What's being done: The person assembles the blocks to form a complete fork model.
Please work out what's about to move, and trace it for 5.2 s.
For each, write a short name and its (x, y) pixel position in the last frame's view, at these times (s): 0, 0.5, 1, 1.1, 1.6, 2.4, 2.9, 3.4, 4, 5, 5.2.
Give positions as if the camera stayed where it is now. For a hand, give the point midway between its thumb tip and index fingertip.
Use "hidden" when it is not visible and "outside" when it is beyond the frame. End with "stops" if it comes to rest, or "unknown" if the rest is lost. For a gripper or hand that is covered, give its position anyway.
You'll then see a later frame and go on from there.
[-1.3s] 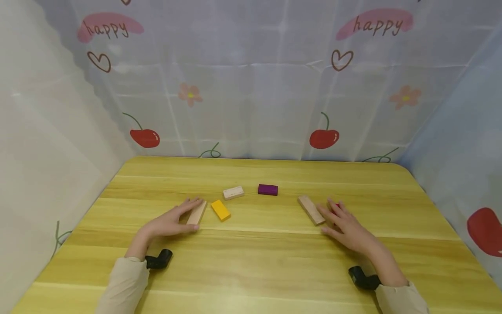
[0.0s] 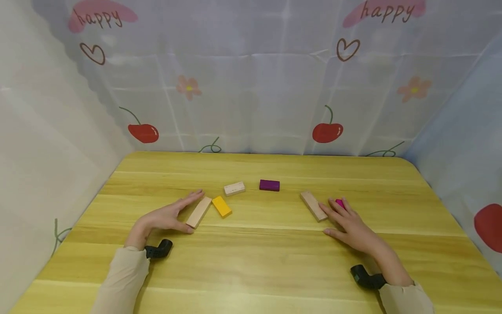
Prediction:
long wooden block: (199, 212) (199, 212) (200, 213) (200, 213) (199, 211) (239, 218) (263, 231) (268, 235) stops
left hand: (201, 212) (205, 212) (205, 212) (204, 212) (204, 210) (244, 217) (269, 230) (273, 234) (275, 240) (276, 241) unknown

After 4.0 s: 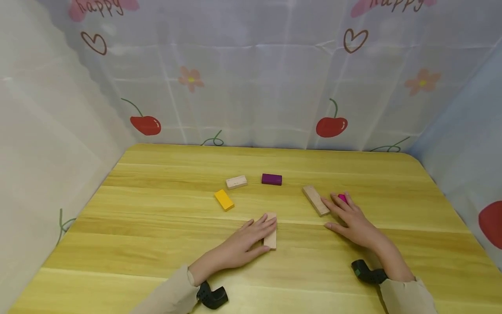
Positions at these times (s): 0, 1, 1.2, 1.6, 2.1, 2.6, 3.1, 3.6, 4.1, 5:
long wooden block: (316, 201) (315, 200) (315, 200) (313, 199) (310, 197) (284, 195) (273, 203) stops

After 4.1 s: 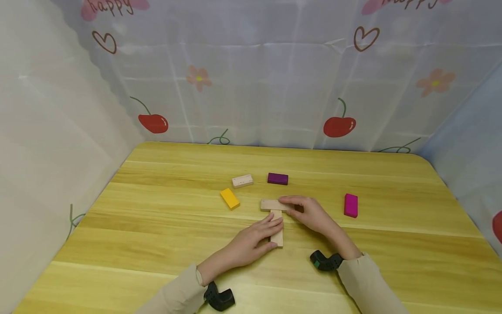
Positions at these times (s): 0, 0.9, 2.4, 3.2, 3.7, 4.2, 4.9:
short wooden block: (242, 181) (242, 181) (242, 181) (234, 178) (235, 181) (259, 217) (269, 251)
left hand: (283, 235) (281, 228) (240, 182) (233, 175) (232, 176) (259, 207) (271, 235)

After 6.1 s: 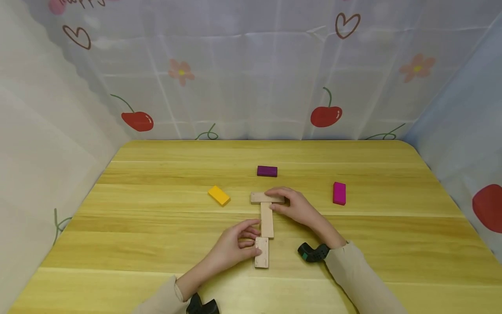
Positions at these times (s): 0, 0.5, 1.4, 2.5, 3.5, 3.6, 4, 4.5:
left hand: (264, 236) (262, 243) (264, 252) (266, 252) (270, 215) stops

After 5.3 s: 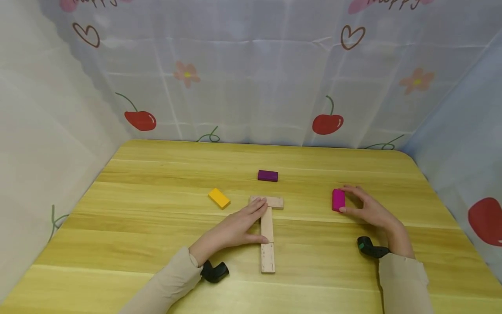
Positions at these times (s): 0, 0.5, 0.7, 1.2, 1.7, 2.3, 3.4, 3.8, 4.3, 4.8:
magenta block: (338, 200) (336, 196) (331, 195) (303, 182) (287, 188) stops
right hand: (343, 199) (340, 194) (335, 190) (309, 177) (292, 184) (292, 186) (296, 183) (276, 213) (270, 233) (271, 235)

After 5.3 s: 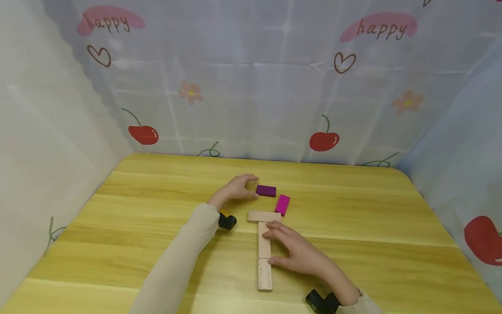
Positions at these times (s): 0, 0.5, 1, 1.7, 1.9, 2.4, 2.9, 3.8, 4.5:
purple block: (266, 190) (265, 190) (255, 182) (263, 196) (263, 199) stops
left hand: (261, 187) (261, 189) (255, 178) (263, 187) (264, 191) (266, 196) (265, 196) (224, 209) (224, 210)

